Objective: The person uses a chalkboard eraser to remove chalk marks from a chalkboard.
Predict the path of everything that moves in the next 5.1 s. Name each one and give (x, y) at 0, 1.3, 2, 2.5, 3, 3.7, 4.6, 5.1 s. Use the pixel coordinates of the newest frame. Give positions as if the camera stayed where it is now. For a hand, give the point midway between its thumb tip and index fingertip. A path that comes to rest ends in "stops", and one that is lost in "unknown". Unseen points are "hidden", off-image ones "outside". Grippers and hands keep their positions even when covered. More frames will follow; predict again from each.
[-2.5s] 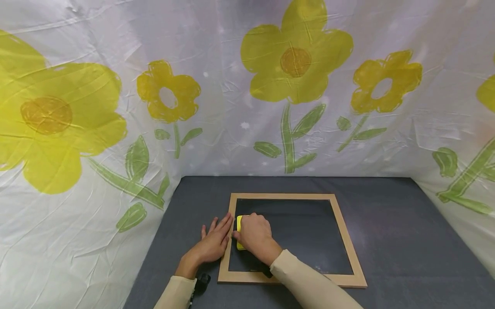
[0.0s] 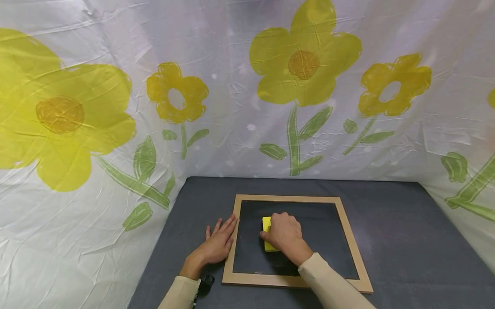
yellow chalkboard eraser: (271, 234) (300, 235) (319, 236) (333, 237) (341, 238) (340, 238) (321, 237) (308, 236)
right hand: (263, 230) (293, 232) (313, 233) (327, 233) (335, 234) (333, 236) (313, 235) (299, 232)

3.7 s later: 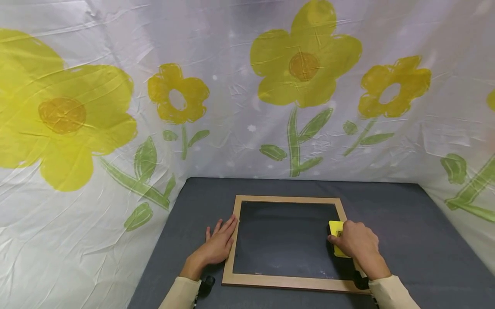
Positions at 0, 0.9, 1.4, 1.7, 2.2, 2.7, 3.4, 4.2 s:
yellow chalkboard eraser: (340, 239) (321, 237) (308, 236) (299, 236) (286, 236) (272, 236) (262, 235) (251, 235)
right hand: (333, 236) (313, 236) (299, 233) (291, 232) (277, 233) (264, 233) (254, 235) (247, 235)

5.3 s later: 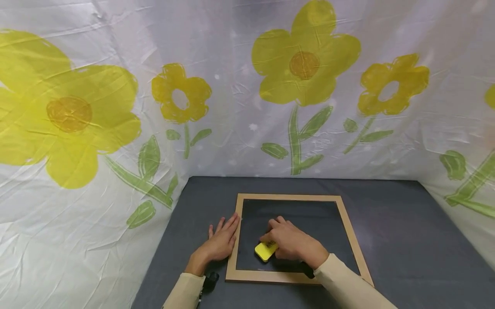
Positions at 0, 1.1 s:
yellow chalkboard eraser: (270, 246) (376, 221)
right hand: (263, 245) (370, 214)

